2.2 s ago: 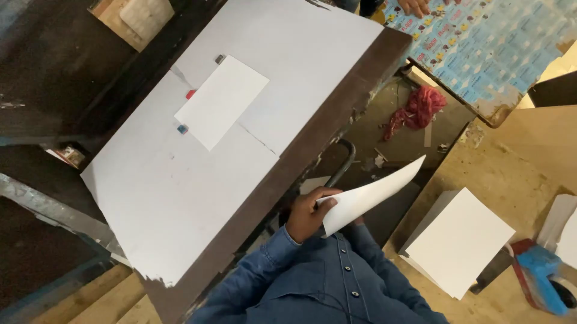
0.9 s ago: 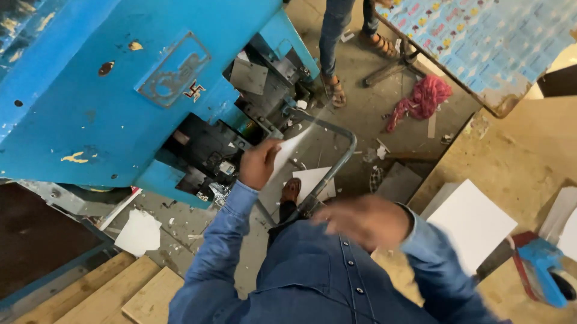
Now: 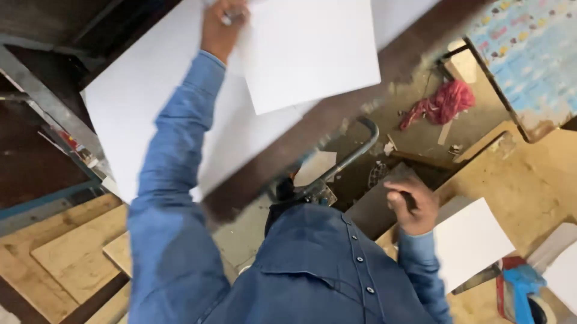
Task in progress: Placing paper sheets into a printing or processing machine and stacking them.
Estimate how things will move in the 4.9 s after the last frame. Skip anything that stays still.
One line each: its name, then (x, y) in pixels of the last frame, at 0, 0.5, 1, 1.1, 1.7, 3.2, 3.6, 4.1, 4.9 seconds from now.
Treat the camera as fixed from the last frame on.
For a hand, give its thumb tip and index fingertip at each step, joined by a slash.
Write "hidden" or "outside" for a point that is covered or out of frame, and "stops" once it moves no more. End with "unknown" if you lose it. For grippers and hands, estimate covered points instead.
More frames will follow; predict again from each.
white paper sheet: (311, 50) (260, 50) hidden hidden hidden (569, 22) (569, 22) (569, 22) hidden
white paper sheet: hidden hidden (470, 250) (473, 253) (445, 155) hidden hidden hidden (543, 15)
white paper sheet: hidden hidden hidden hidden hidden (405, 138) (403, 160) (371, 46) (269, 50)
left hand: (246, 14)/(242, 10) (201, 48)/(189, 41) (378, 205)/(386, 201) (393, 224)/(399, 222) (362, 158)/(364, 151) (337, 152)/(333, 124) (342, 154)/(343, 149) (279, 51)/(281, 40) (219, 54)/(214, 53)
right hand: (391, 193)/(391, 187) (418, 236)/(436, 244) (417, 242)/(421, 251) (417, 240)/(420, 249) (420, 188)/(426, 179) (402, 175)/(409, 160) (439, 213)/(466, 215) (443, 277)/(459, 282) (460, 199)/(469, 176)

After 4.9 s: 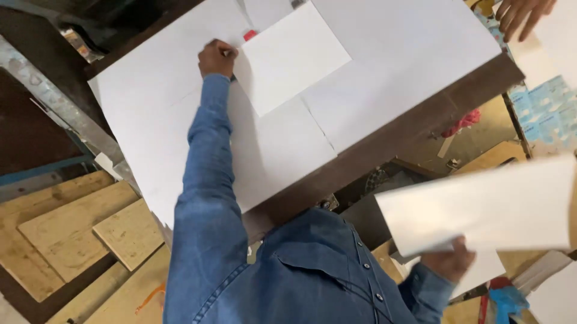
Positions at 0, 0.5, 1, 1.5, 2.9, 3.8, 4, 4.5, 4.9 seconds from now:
white paper sheet: (288, 59) hidden hidden hidden outside outside outside hidden hidden
bunch of white paper sheets: (478, 209) (409, 160) (416, 170) (420, 188) (402, 178) (407, 182) (396, 172) (403, 173) (391, 170)
white paper sheet: hidden hidden (393, 154) (363, 131) hidden hidden hidden (550, 72) (550, 72)
white paper sheet: hidden hidden hidden hidden hidden (361, 107) (350, 31) (292, 70) (547, 57)
left hand: (234, 49)/(229, 47) (335, 180)/(335, 138) (332, 157)/(332, 146) (318, 85)/(323, 74) (341, 170)/(340, 148) (302, 84)/(311, 75) outside (242, 61)/(239, 57) (260, 25)/(259, 6)
right hand: (458, 241)/(470, 218) (402, 198)/(414, 182) (408, 207)/(420, 191) (406, 207)/(420, 190) (400, 206)/(411, 194) (398, 205)/(408, 192) (402, 206)/(412, 192) (407, 207)/(418, 194) (397, 202)/(409, 187)

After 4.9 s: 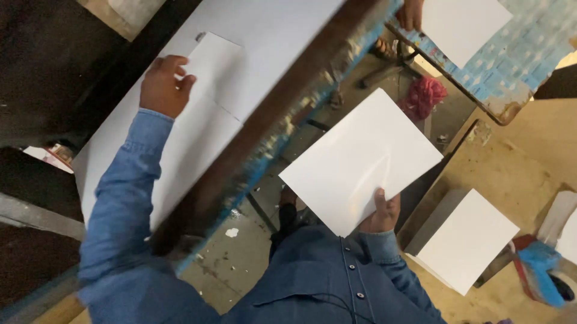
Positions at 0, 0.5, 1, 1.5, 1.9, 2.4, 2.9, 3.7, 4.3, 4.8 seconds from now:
bunch of white paper sheets: (362, 162) (360, 155) (380, 158) (361, 137) (367, 144) (357, 146) (368, 151) (368, 148) (375, 149) (366, 152)
white paper sheet: hidden hidden (329, 142) (258, 58) (248, 103) (458, 12) stops
white paper sheet: hidden hidden hidden hidden hidden hidden hidden (286, 62) (246, 100) hidden
left hand: (194, 81)/(187, 66) (293, 168)/(285, 161) (272, 150)/(270, 147) (176, 48)/(172, 38) (199, 110)/(194, 108) (261, 125)/(255, 106) (297, 157)/(291, 147) (193, 52)/(194, 45) (193, 110)/(188, 109) (289, 160)/(284, 130)
right hand: (379, 189)/(386, 172) (377, 184)/(383, 167) (379, 182)/(384, 165) (382, 172)/(381, 152) (384, 173)/(385, 154) (378, 174)/(379, 155) (383, 179)/(387, 162) (384, 178)/(385, 161) (389, 179)/(393, 161) (382, 179)/(386, 162)

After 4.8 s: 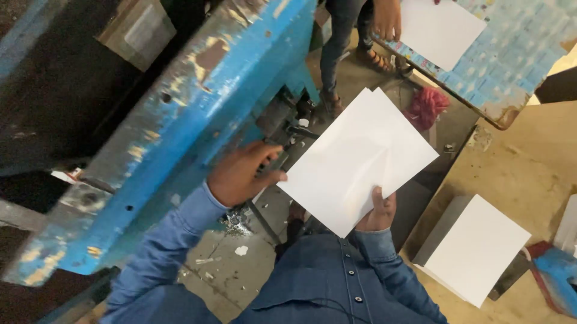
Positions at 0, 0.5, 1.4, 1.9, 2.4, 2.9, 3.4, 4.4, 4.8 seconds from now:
white paper sheet: hidden hidden (254, 81) (230, 106) hidden hidden hidden (432, 24) (432, 24)
white paper sheet: hidden hidden hidden hidden hidden hidden (297, 116) (423, 22) (423, 22)
left hand: (282, 175)/(275, 147) (285, 175)/(284, 170) (191, 93)/(189, 89) (178, 117)/(164, 113) (298, 186)/(290, 161) (284, 173)/(285, 167) (220, 119)/(220, 110) (185, 97)/(179, 86) (298, 182)/(292, 163)

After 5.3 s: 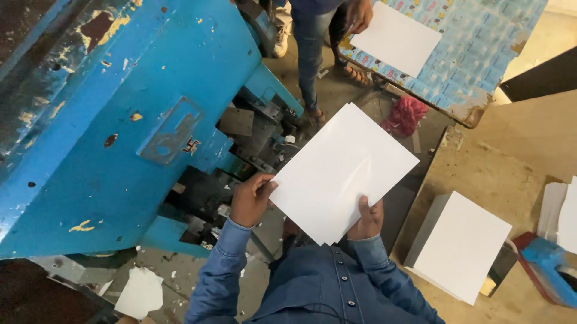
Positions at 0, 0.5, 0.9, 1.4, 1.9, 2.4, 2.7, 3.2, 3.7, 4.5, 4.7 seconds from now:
bunch of white paper sheets: (344, 174) (356, 175) (352, 166) (347, 173) (345, 173) (345, 170) (349, 178) (357, 152) (373, 148) (353, 157) (347, 158)
white paper sheet: hidden (297, 145) (242, 140) (392, 35) stops
white paper sheet: hidden hidden hidden hidden hidden (313, 162) (262, 116) (280, 145) (380, 37) stops
white paper sheet: hidden hidden hidden hidden hidden hidden hidden hidden (373, 129) (345, 144) (340, 148)
left hand: (275, 184)/(273, 178) (225, 150)/(225, 144) (198, 151)/(194, 147) (170, 117)/(159, 101) (282, 190)/(275, 181) (247, 167)/(246, 159) (186, 130)/(189, 122) (234, 152)/(235, 147) (141, 120)/(127, 110) (277, 180)/(277, 172) (274, 180)/(272, 174)
right hand: (362, 198)/(367, 181) (358, 197)/(360, 180) (367, 195)/(372, 179) (363, 198)/(367, 182) (362, 199)/(367, 183) (360, 198)/(364, 181) (359, 195)/(361, 179) (357, 187)/(360, 176) (382, 194)/(384, 183) (355, 196)/(360, 182) (355, 196)/(359, 182)

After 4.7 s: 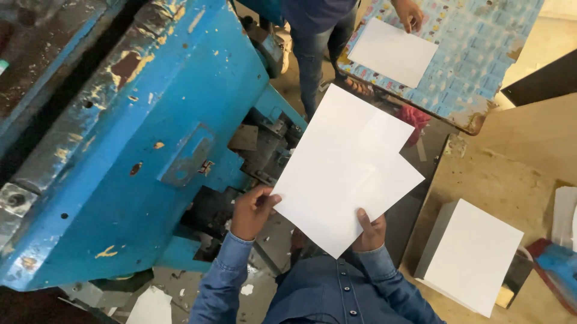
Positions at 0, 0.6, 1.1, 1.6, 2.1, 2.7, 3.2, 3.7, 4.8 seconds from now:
bunch of white paper sheets: (350, 173) (359, 176) (367, 176) (345, 184) (346, 184) (241, 113) (232, 153) hidden hidden
white paper sheet: (343, 162) (245, 130) (212, 145) hidden hidden hidden (389, 56) stops
bunch of white paper sheets: hidden hidden hidden hidden hidden hidden (469, 235) (476, 245) (376, 174)
left hand: (278, 197)/(276, 191) (187, 143)/(185, 138) (167, 165)/(157, 160) (283, 200)/(277, 172) (280, 199)/(284, 195) (170, 122)/(170, 114) (185, 170)/(182, 170) (273, 188)/(276, 173) (309, 199)/(315, 191)
right hand: (359, 211)/(363, 196) (366, 204)/(366, 191) (373, 204)/(374, 191) (358, 207)/(360, 194) (368, 204)/(363, 190) (370, 199)/(363, 191) (415, 218)/(415, 213) (428, 260)/(445, 263) (399, 209)/(412, 187)

